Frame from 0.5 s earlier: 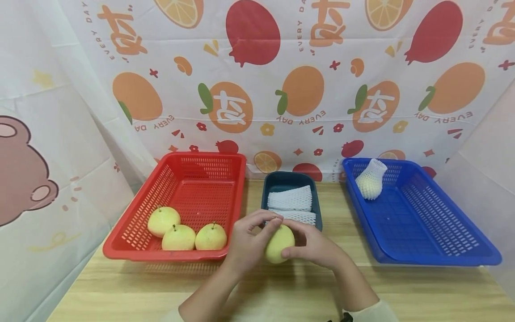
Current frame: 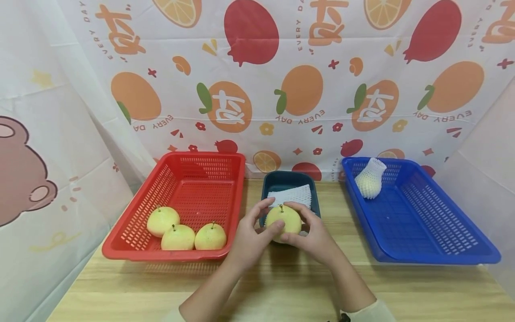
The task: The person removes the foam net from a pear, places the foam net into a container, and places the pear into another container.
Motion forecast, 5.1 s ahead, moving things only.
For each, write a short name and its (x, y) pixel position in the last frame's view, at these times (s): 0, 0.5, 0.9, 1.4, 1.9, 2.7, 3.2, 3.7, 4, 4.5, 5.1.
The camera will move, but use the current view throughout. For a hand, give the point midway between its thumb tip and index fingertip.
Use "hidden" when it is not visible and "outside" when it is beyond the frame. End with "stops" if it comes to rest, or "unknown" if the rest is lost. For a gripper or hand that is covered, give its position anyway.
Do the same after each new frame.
yellow pear: (283, 223) (270, 217) (232, 205) (212, 197) (219, 214) stops
yellow pear: (368, 185) (368, 185) (368, 185) (368, 185) (368, 185) (368, 185) (368, 185) (369, 184) (370, 183) (366, 179) (299, 271)
white foam net: (370, 179) (370, 179) (370, 179) (370, 179) (370, 179) (370, 179) (370, 179) (370, 178) (371, 178) (369, 173) (299, 265)
left hand: (267, 210) (254, 202) (224, 191) (205, 193) (211, 212) (211, 214) (210, 204) (263, 220) (286, 241) (285, 242) (290, 249)
right hand: (267, 219) (257, 214) (224, 206) (209, 220) (209, 221) (327, 136) (367, 164) unknown

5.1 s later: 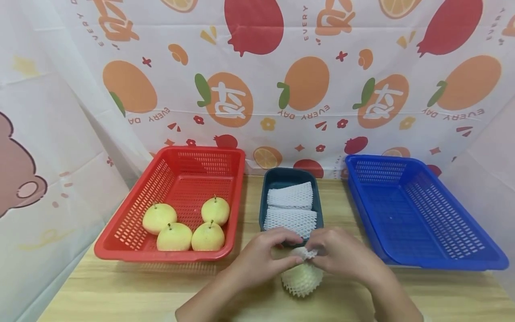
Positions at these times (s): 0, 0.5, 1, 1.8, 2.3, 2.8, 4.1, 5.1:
white foam net: (302, 271) (296, 267) (300, 271) (299, 263) (292, 244) (302, 225) (296, 204) (295, 207)
left hand: (292, 253) (279, 252) (281, 255) (279, 245) (261, 227) (255, 218) (284, 221) (283, 225)
right hand: (296, 259) (282, 258) (290, 260) (275, 255) (275, 244) (296, 219) (290, 194) (285, 219)

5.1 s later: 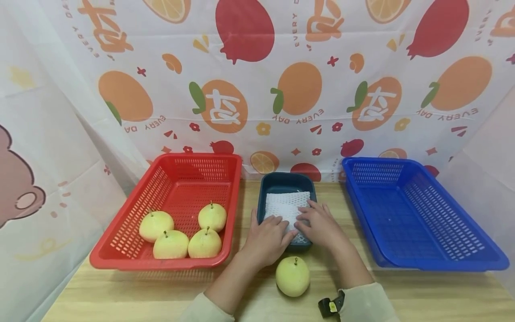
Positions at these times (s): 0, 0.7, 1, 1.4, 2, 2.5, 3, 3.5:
yellow pear: (293, 276) (293, 276) (293, 279) (292, 272) (277, 236) (272, 217) (218, 200) (184, 207)
left hand: (280, 230) (290, 267) (289, 268) (287, 255) (263, 213) (264, 208) (211, 194) (177, 204)
right hand: (282, 223) (281, 219) (282, 217) (283, 211) (261, 228) (256, 216) (243, 227) (221, 257)

